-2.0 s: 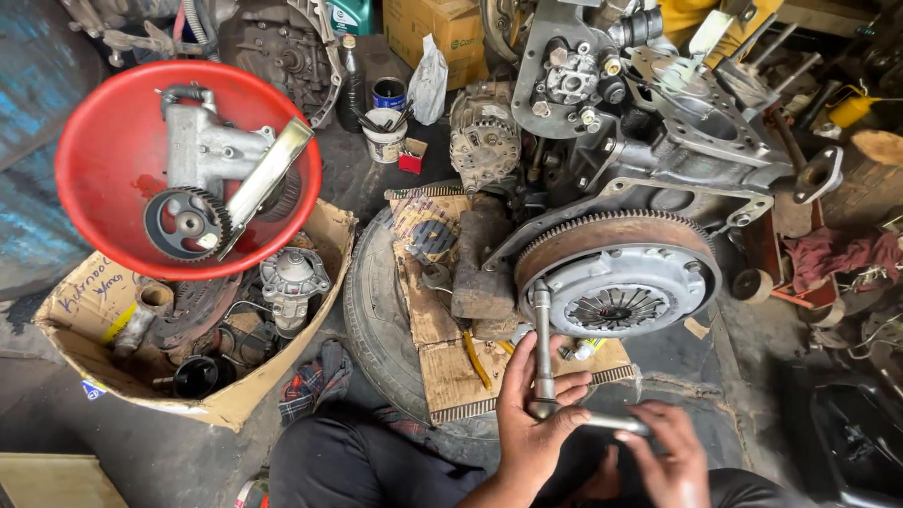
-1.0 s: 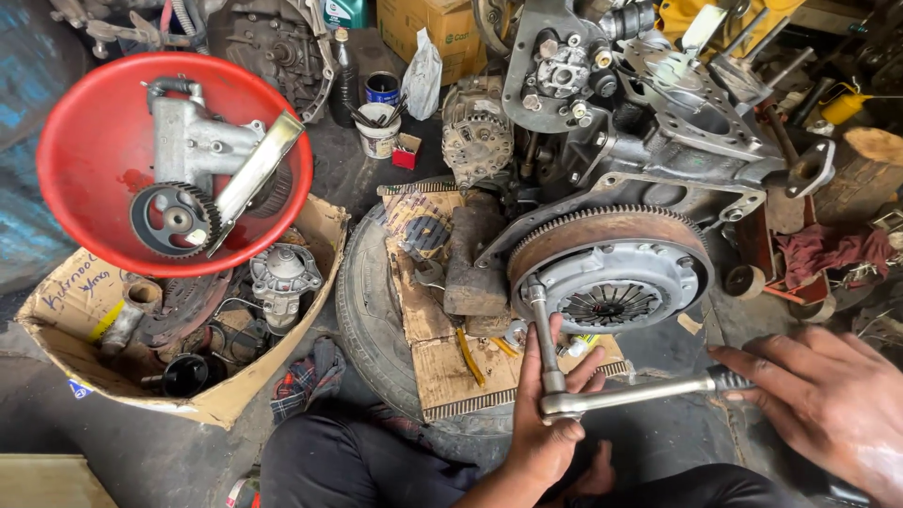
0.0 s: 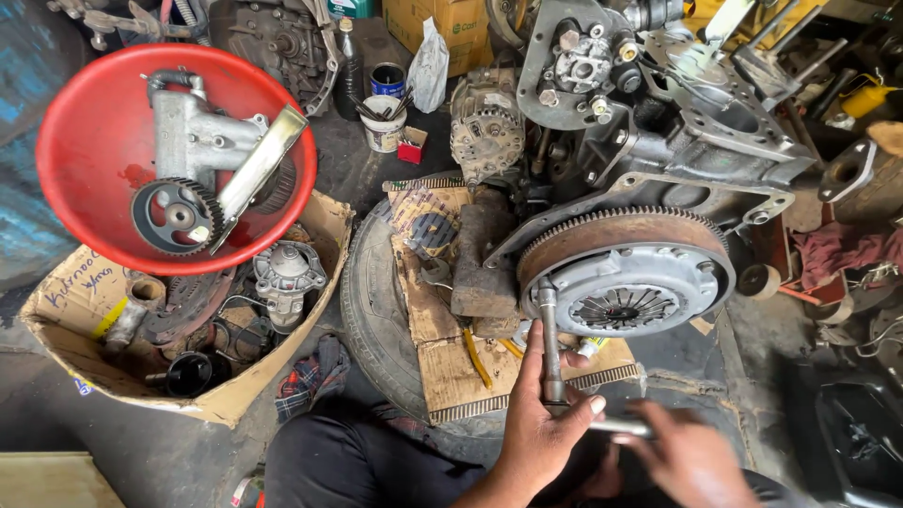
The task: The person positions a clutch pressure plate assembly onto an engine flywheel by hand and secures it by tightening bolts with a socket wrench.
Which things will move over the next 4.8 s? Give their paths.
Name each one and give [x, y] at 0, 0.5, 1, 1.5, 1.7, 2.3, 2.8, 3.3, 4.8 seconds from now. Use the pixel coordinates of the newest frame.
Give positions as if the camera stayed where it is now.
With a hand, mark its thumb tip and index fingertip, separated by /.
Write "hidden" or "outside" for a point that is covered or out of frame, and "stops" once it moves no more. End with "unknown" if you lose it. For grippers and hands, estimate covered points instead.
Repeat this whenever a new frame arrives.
ratchet socket wrench with extension: [607, 425] [607, 419] [609, 417] [546, 402] [544, 401] [701, 485] [760, 447] [730, 431] [737, 440]
left hand: [595, 405]/[539, 322] [573, 413]/[537, 338] [585, 401]/[539, 325] [595, 409]/[534, 327] [590, 412]/[534, 332] [661, 446]/[641, 390] [698, 397]/[685, 356] [677, 373]/[699, 366] [751, 446]/[709, 381]
right hand: [628, 441]/[635, 405] [729, 423]/[711, 380] [697, 432]/[702, 403] [549, 423]/[544, 397] [546, 429]/[541, 403] [761, 506]/[781, 480] [852, 472]/[873, 451] [836, 431]/[839, 429] [735, 452]/[737, 432]

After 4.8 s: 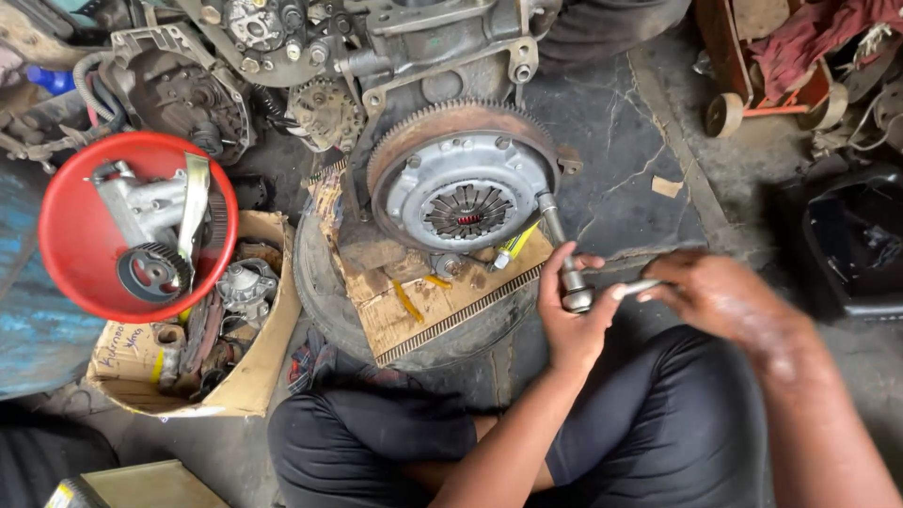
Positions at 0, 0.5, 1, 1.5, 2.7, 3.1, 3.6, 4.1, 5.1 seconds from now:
ratchet socket wrench with extension: [625, 289] [623, 303] [642, 288] [591, 285] [574, 256] [631, 292] [623, 276] [602, 276] [593, 293]
left hand: [622, 291]/[574, 244] [620, 299]/[584, 269] [618, 279]/[579, 260] [633, 279]/[607, 270] [617, 258]/[579, 224] [574, 258]/[569, 228] [536, 246]/[565, 232] [524, 265]/[556, 226] [587, 253]/[541, 216]
right hand: [639, 302]/[639, 282] [657, 316]/[655, 300] [623, 295]/[624, 273] [579, 335]/[572, 305] [579, 317]/[573, 299] [659, 301]/[651, 275] [684, 269]/[663, 248] [671, 257]/[659, 253] [598, 311]/[597, 288]

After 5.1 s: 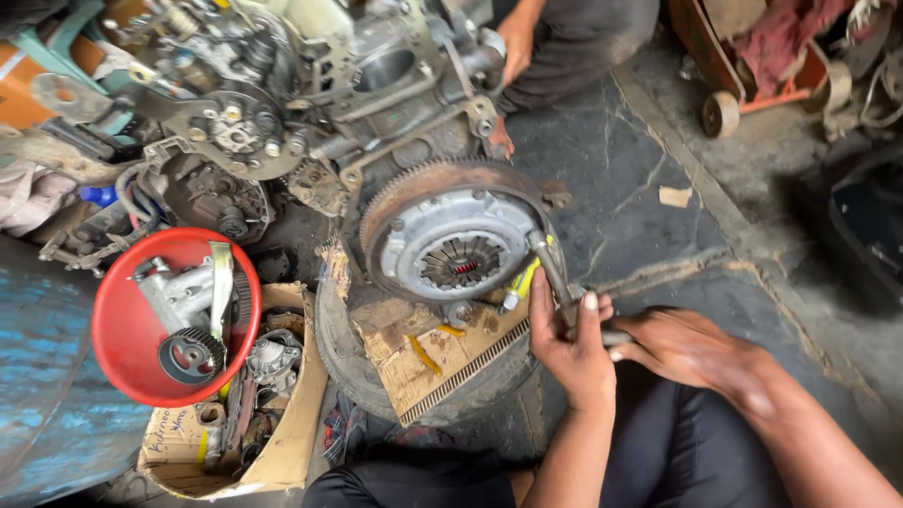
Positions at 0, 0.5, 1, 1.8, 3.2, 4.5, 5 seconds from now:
ratchet socket wrench with extension: [607, 336] [638, 321] [585, 304] [642, 326] [589, 423] [481, 428] [452, 369]
left hand: [588, 298]/[539, 267] [543, 320]/[549, 279] [611, 293]/[556, 267] [602, 304]/[558, 274] [560, 427]/[502, 385] [494, 383]/[505, 359] [477, 384]/[489, 366]
right hand: [617, 353]/[614, 328] [675, 324]/[671, 281] [610, 352]/[595, 333] [683, 316]/[662, 301] [613, 403]/[599, 392] [458, 468]/[434, 435] [409, 467]/[399, 425]

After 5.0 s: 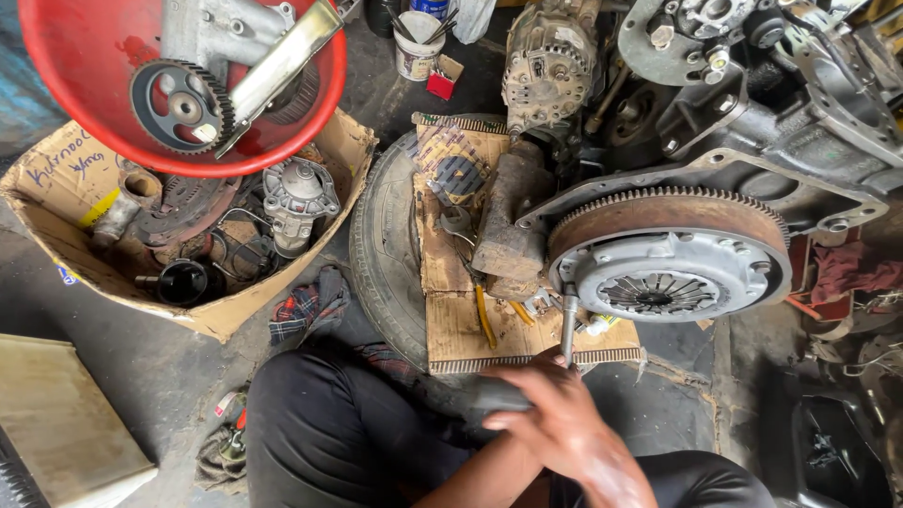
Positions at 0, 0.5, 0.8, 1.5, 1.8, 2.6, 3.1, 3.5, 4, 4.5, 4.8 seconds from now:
ratchet socket wrench with extension: [566, 346] [621, 418] [617, 417] [556, 417] [559, 416] [586, 414] [629, 425] [637, 425] [634, 420] [635, 427] [616, 420]
left hand: [553, 364]/[566, 351] [574, 381]/[570, 345] [588, 388]/[573, 346] [567, 380]/[579, 354] [569, 375]/[583, 354] [582, 372]/[591, 358] [586, 379]/[586, 359] [587, 381]/[580, 351] [590, 388]/[572, 347] [575, 391]/[576, 353] [577, 390]/[588, 359]
right hand: [496, 424]/[502, 372] [729, 462]/[702, 440] [725, 445]/[696, 433] [524, 439]/[541, 403] [529, 433]/[542, 399] [588, 436]/[608, 414] [774, 467]/[776, 457] [795, 447]/[791, 447] [773, 444]/[762, 433] [837, 479]/[794, 455] [748, 474]/[753, 439]

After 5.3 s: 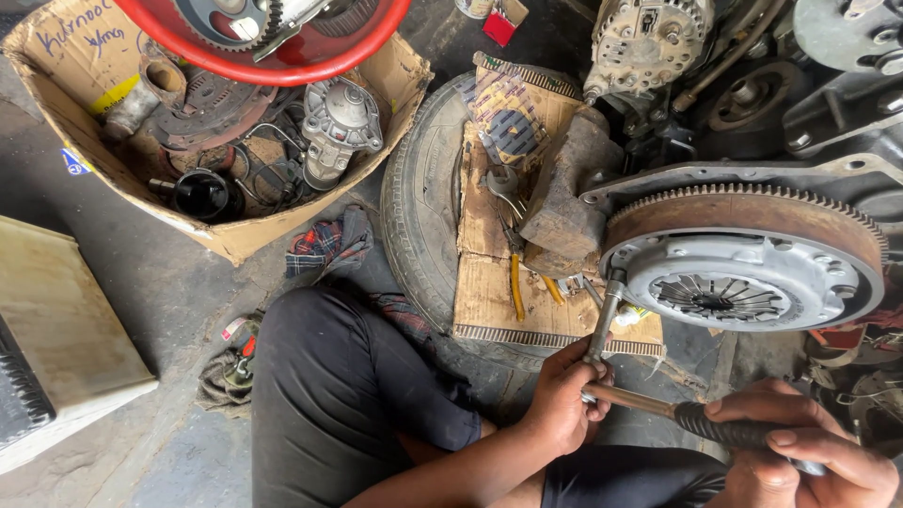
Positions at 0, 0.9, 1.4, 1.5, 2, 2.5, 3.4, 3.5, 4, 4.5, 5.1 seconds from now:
ratchet socket wrench with extension: [635, 401] [665, 415] [653, 414] [652, 412] [658, 421] [642, 402] [646, 413] [645, 414] [647, 420] [656, 424] [649, 420]
left hand: [597, 368]/[615, 341] [625, 379]/[613, 332] [618, 384]/[605, 325] [615, 380]/[604, 327] [601, 369]/[613, 341] [596, 356]/[613, 337] [604, 375]/[600, 325] [606, 378]/[601, 325] [600, 385]/[604, 339] [592, 384]/[614, 350] [590, 383]/[613, 350]
right hand: [752, 452]/[778, 423] [852, 471]/[818, 471] [767, 447]/[744, 439] [758, 443]/[742, 435] [839, 453]/[811, 431] [770, 458]/[799, 436] [753, 455]/[752, 465] [726, 443]/[723, 446] [751, 457]/[731, 443] [873, 463]/[856, 448] [832, 473]/[825, 451]

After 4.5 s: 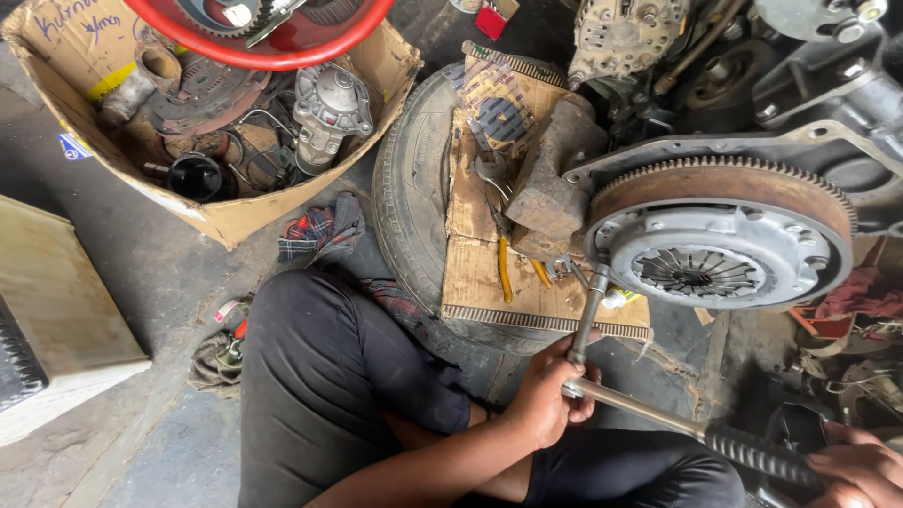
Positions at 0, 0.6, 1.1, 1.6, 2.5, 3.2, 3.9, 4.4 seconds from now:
ratchet socket wrench with extension: [638, 408] [632, 406] [617, 397] [646, 395] [680, 381] [694, 398] [663, 394] [663, 409]
left hand: [575, 369]/[598, 337] [574, 367]/[597, 336] [568, 353]/[595, 334] [600, 356]/[601, 339] [764, 227]/[754, 81] [617, 301]/[619, 270] [617, 383]/[620, 361] [641, 394]/[622, 364]
right hand: [843, 441]/[828, 428] [808, 455]/[802, 434] [726, 454]/[741, 417] [773, 425]/[801, 401] [859, 427]/[829, 399] [857, 441]/[833, 409] [816, 423]/[816, 414] [835, 467]/[804, 447]

